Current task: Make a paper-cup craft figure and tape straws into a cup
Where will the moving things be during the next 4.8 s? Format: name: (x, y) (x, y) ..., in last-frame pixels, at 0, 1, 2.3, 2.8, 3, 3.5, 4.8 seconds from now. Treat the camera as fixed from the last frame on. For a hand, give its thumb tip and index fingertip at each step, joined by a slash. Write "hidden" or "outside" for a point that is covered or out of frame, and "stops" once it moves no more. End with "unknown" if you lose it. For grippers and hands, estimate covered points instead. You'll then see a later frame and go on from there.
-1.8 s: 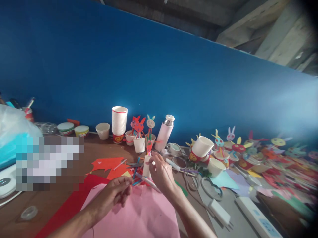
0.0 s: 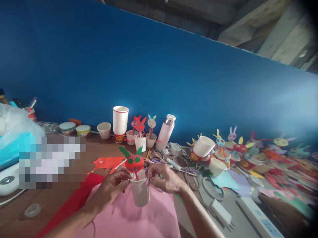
white paper cup with red rabbit figure and straw arms: (140, 188) (143, 188) (143, 187) (134, 166) (132, 163) (132, 164) (133, 167)
left hand: (131, 180)/(132, 179) (135, 195)/(130, 201) (131, 199)/(131, 200) (129, 180)/(126, 184) (129, 177)/(125, 181) (132, 178)/(127, 183) (133, 179)/(131, 183)
right hand: (153, 181)/(149, 181) (153, 181)/(149, 181) (152, 180)/(148, 181) (151, 176)/(146, 177) (140, 185)/(135, 186) (137, 185)/(133, 187) (134, 184)/(132, 189)

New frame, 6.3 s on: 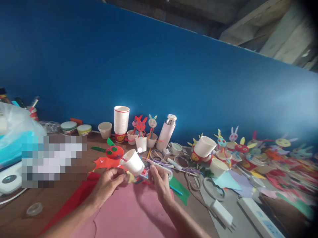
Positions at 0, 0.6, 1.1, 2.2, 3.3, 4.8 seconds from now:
white paper cup with red rabbit figure and straw arms: (133, 163) (136, 169) (138, 168) (132, 176) (127, 183) (129, 181)
left hand: (128, 174)/(127, 176) (130, 178)/(127, 182) (126, 166)/(129, 174) (126, 166)/(123, 171) (128, 169)/(130, 169) (128, 169)/(132, 171)
right hand: (152, 165)/(150, 177) (137, 179)/(140, 165) (140, 176)/(141, 165) (130, 190)/(135, 175) (126, 198)/(131, 179) (137, 183)/(134, 177)

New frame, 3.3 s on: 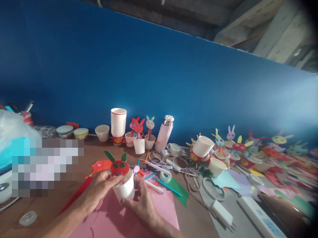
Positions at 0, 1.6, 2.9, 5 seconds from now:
white paper cup with red rabbit figure and straw arms: (124, 186) (127, 185) (139, 180) (142, 186)
left hand: (125, 173)/(128, 172) (125, 172)/(130, 174) (122, 172)/(125, 176) (127, 200)/(129, 205)
right hand: (124, 202)/(129, 183) (134, 187)/(131, 180) (152, 164)/(151, 167) (151, 166)/(150, 167)

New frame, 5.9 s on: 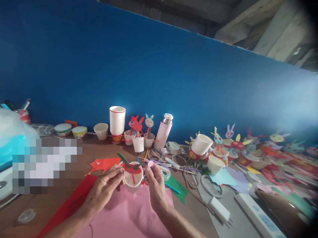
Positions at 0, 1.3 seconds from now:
white paper cup with red rabbit figure and straw arms: (133, 177) (130, 186)
right hand: (147, 167)/(146, 168) (143, 171)/(139, 176)

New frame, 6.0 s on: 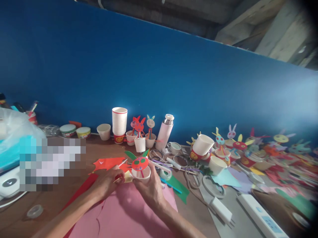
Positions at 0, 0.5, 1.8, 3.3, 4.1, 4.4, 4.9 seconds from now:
left hand: (123, 178)/(123, 183) (123, 169)/(121, 172) (128, 172)/(124, 174) (129, 175)/(129, 181) (130, 174)/(131, 178) (124, 167)/(130, 170) (136, 188)/(136, 172)

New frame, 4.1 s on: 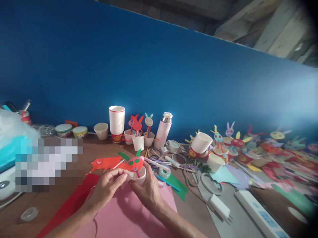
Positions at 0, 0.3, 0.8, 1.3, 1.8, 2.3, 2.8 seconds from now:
white paper cup with red rabbit figure and straw arms: (137, 175) (138, 174) (140, 170) (135, 173) (133, 172) (128, 171) (130, 169)
left hand: (128, 174)/(129, 177) (122, 167)/(128, 170) (134, 188)/(134, 172) (135, 185)/(134, 183) (135, 184)/(138, 173) unknown
right hand: (133, 181)/(141, 160) (135, 181)/(142, 159) (133, 176)/(145, 157) (128, 180)/(142, 157) (131, 181)/(142, 158) (130, 184)/(136, 164) (128, 182)/(133, 165)

